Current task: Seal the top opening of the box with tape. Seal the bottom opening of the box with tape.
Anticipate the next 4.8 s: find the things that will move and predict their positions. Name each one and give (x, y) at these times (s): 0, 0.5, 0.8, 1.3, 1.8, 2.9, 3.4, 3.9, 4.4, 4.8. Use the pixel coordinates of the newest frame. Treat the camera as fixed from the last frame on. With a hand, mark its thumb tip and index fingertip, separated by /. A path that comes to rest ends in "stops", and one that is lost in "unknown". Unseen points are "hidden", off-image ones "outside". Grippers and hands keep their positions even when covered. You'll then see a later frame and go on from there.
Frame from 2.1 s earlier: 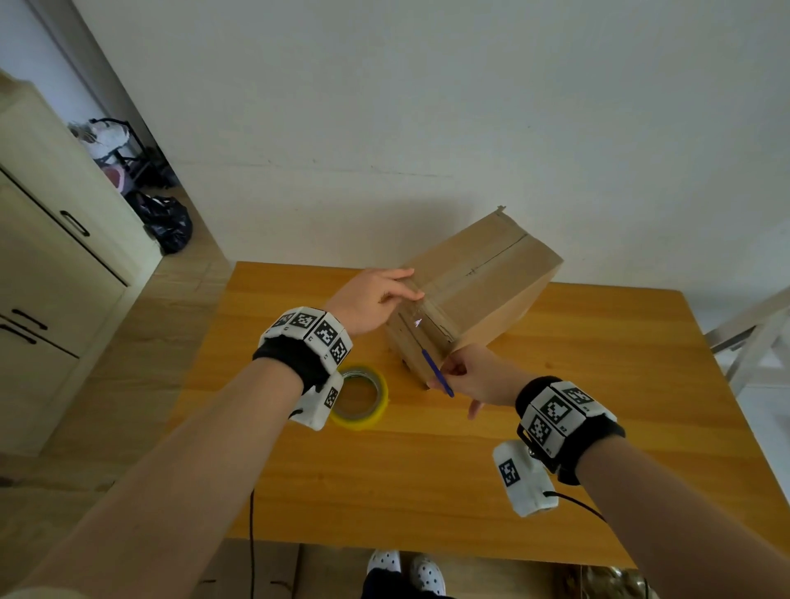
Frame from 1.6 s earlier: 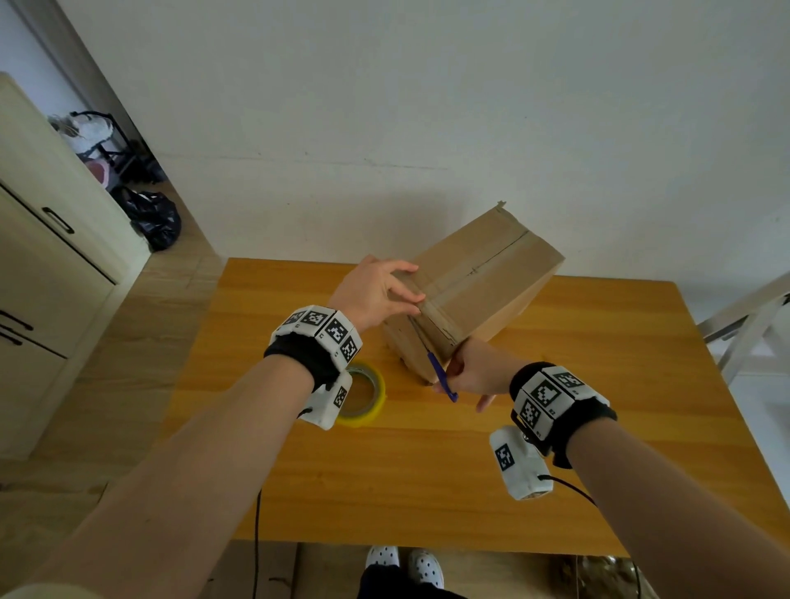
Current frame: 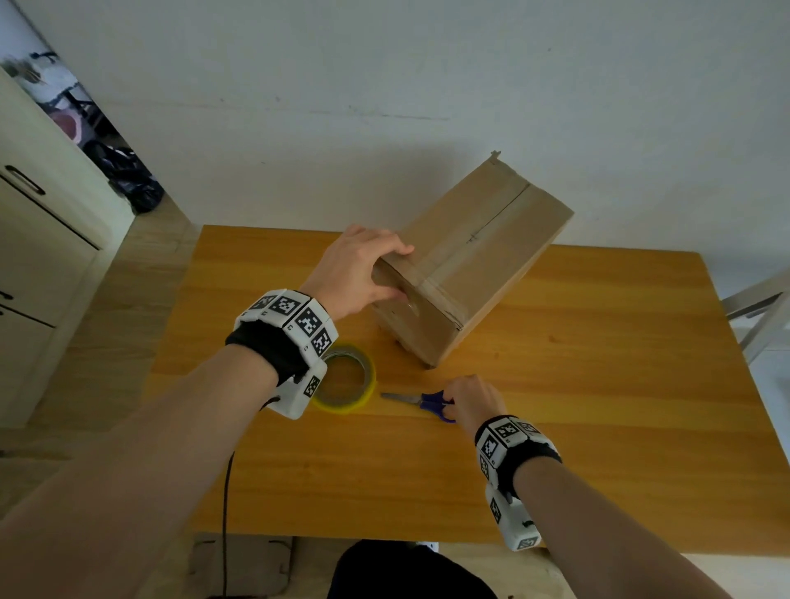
yellow tape roll: (343, 378) (343, 378) (343, 378) (343, 378) (343, 378) (344, 354) (338, 306) (344, 313) (346, 318) (348, 309)
left hand: (404, 296)/(406, 247) (403, 299)/(406, 250) (394, 291)/(409, 245) (400, 297)/(412, 242) (417, 300)/(407, 249) (354, 378)/(351, 353) (348, 345)/(344, 315) (350, 349)/(349, 314) (346, 349)/(351, 318) (356, 336)/(356, 305)
right hand: (446, 404)/(452, 405) (440, 392)/(448, 403) (417, 371)/(429, 378) (432, 309)/(459, 268) (463, 318)/(461, 249) (419, 325)/(423, 271) (383, 300)/(366, 264) (392, 293)/(387, 280) (399, 301)/(396, 283) (400, 279)/(401, 253)

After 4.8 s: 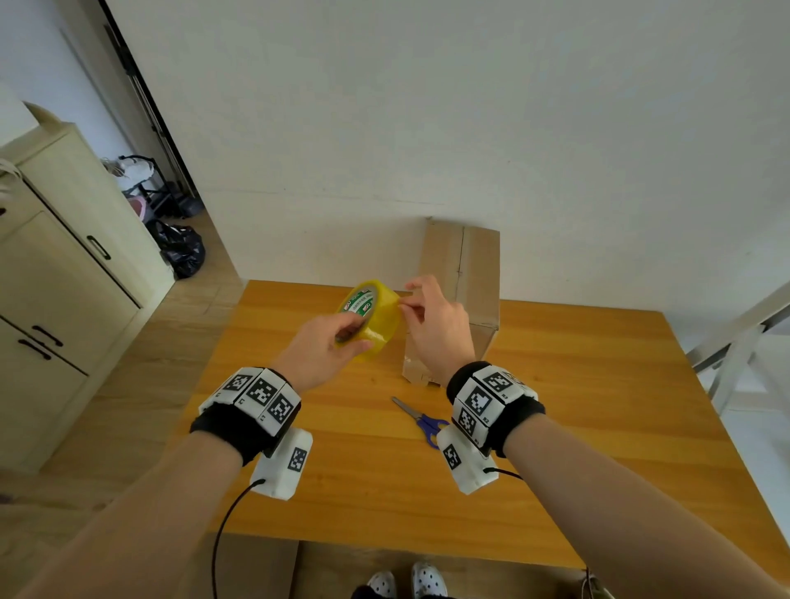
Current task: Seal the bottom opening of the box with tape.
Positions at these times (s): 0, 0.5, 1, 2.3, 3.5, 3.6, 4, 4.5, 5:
yellow tape roll: (369, 317) (371, 325) (374, 334) (368, 315) stops
left hand: (373, 339)/(374, 320) (372, 346)/(374, 329) (387, 312)/(367, 333) (409, 301)/(366, 304) (404, 303)/(365, 314) (403, 302)/(365, 317) (409, 304)/(368, 309) stops
right hand: (405, 299)/(406, 283) (399, 303)/(401, 299) (423, 288)/(424, 295) (513, 322)/(514, 330) (512, 323)/(515, 331) (510, 319)/(514, 331) (496, 310)/(514, 337) (493, 309)/(519, 339) (427, 311)/(430, 283)

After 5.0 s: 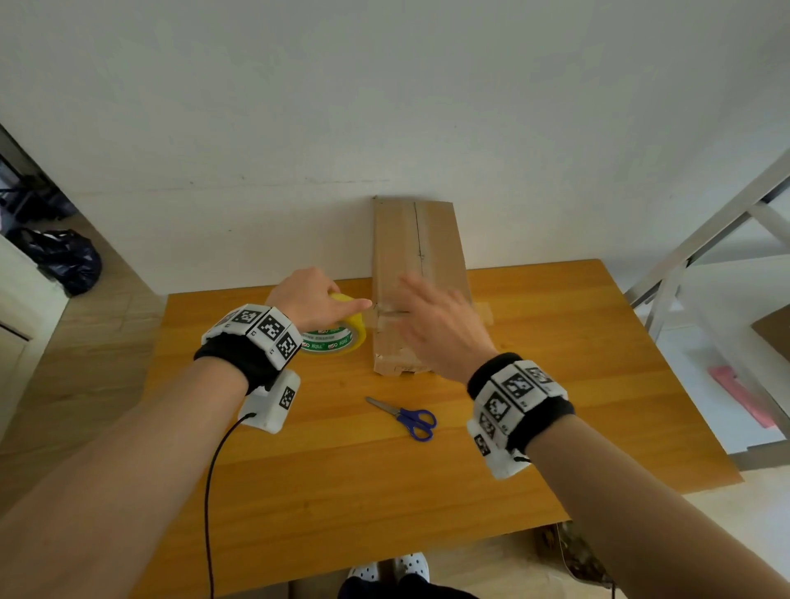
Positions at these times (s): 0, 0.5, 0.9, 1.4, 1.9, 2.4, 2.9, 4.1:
yellow tape roll: (332, 329) (320, 331) (309, 337) (310, 331) (301, 338) (302, 337) (302, 336) (309, 329)
blue-handled scissors: (405, 417) (405, 417) (405, 417) (399, 415) (400, 413) (390, 405) (360, 388) (363, 360)
left hand: (373, 301)/(327, 319) (347, 306)/(328, 321) (343, 315)/(344, 310) (344, 312)/(347, 309) (338, 313)/(346, 310) (341, 320)/(347, 311) (337, 320)/(338, 316) (347, 319)/(346, 313)
right hand: (398, 313)/(395, 279) (390, 335)/(378, 298) (401, 339)/(392, 312) (418, 412)/(416, 402) (421, 421)/(418, 411) (405, 424)/(411, 415) (350, 403)/(352, 416) (357, 375)/(358, 388)

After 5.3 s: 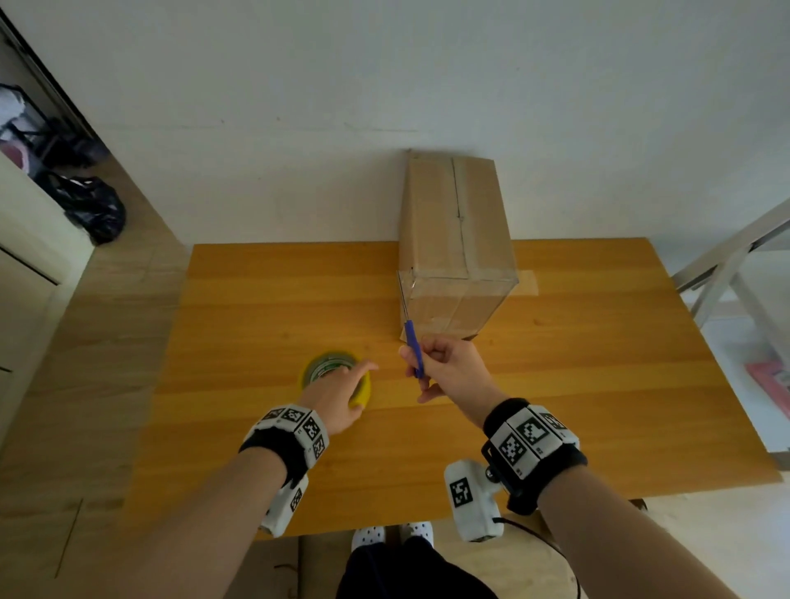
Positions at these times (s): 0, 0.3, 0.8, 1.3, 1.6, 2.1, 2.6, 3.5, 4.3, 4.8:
brown cardboard box: (454, 247) (454, 247) (454, 247) (458, 247) (477, 256) (477, 258) (475, 257) (488, 257) stops
yellow tape roll: (336, 380) (341, 394) (356, 391) stops
blue-handled scissors: (410, 331) (410, 329) (412, 326) (406, 324) (389, 344) (431, 382) (438, 393) (444, 400) stops
left hand: (365, 403)/(377, 366) (379, 384)/(365, 327) (386, 291)/(414, 252) (356, 278)/(418, 256) (359, 278)/(428, 261) (408, 319)/(439, 260) (441, 299)/(442, 259) (402, 282)/(422, 262) (463, 333)/(437, 281) (459, 331)/(437, 282)
right hand: (400, 347)/(404, 360) (402, 347)/(406, 357) (403, 343)/(406, 355) (397, 342)/(403, 356) (380, 356)/(400, 374) (438, 401)/(453, 400) (454, 403)/(456, 402) (509, 341)/(506, 338) (527, 323)/(543, 294) (519, 325)/(534, 299)

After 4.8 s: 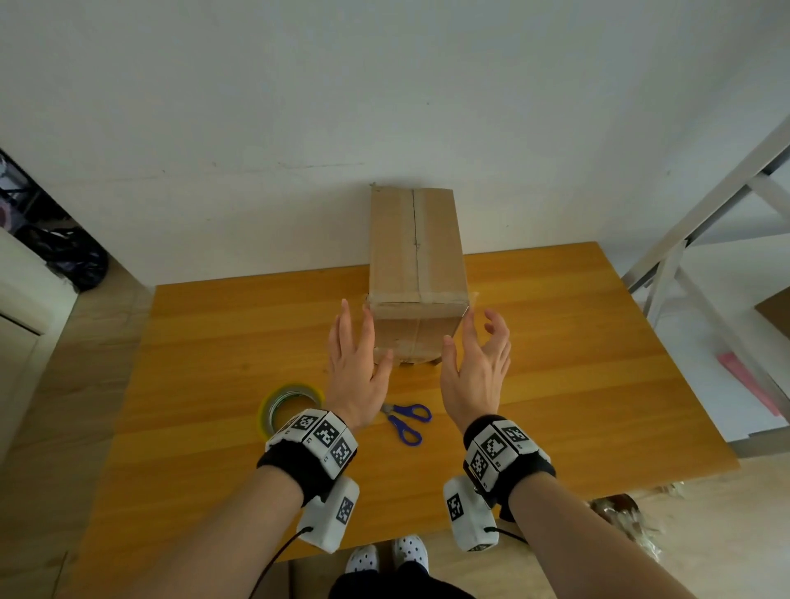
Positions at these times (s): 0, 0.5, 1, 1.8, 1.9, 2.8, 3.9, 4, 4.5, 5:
left hand: (392, 347)/(369, 302) (374, 348)/(355, 294) (384, 339)/(370, 286) (367, 292)/(364, 260) (379, 294)/(386, 260) (388, 301)/(396, 273) (388, 294)/(394, 286) (387, 293)/(397, 283) (379, 298)/(396, 281) (343, 299)/(364, 248)
right hand: (448, 336)/(465, 310) (467, 336)/(490, 297) (466, 335)/(477, 289) (485, 293)/(487, 271) (471, 292)/(471, 264) (422, 301)/(449, 282) (453, 294)/(447, 288) (457, 294)/(452, 285) (463, 294)/(459, 281) (464, 262)/(485, 249)

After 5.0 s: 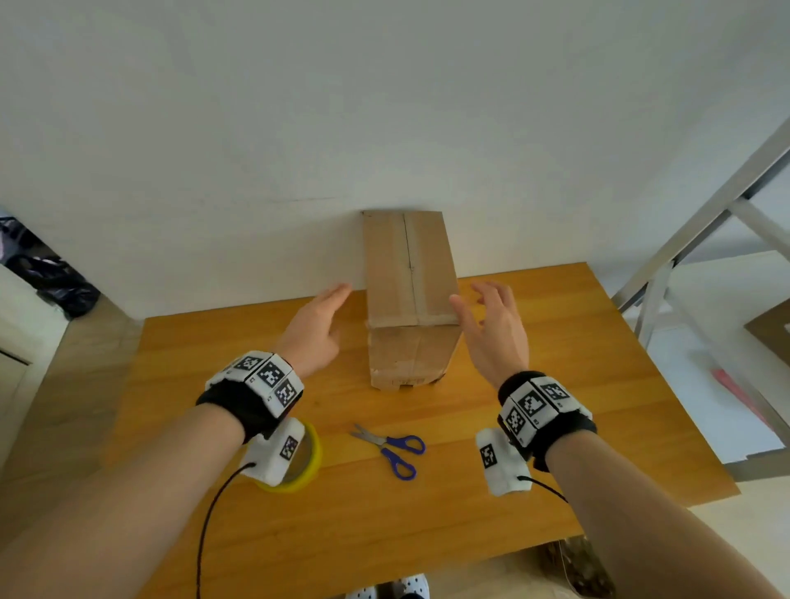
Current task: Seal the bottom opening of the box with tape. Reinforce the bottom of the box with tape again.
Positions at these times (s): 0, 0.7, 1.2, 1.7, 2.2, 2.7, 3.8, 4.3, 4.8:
brown cardboard box: (410, 298) (403, 294) (376, 302) (365, 300) (377, 290) (392, 330) (391, 318) stops
left hand: (331, 334)/(351, 283) (346, 341)/(370, 326) (316, 345)/(348, 229) (340, 350)/(352, 240) (386, 331)/(325, 252) (350, 339)/(346, 315) (285, 405)/(303, 379) (289, 495)/(298, 457) (289, 475)/(296, 455)
right hand: (451, 297)/(472, 281) (371, 320)/(444, 260) (401, 369)/(398, 257) (406, 338)/(413, 241) (389, 305)/(392, 300) (430, 322)/(436, 310) (346, 356)/(332, 341) (330, 440)/(317, 426) (331, 455)/(316, 431)

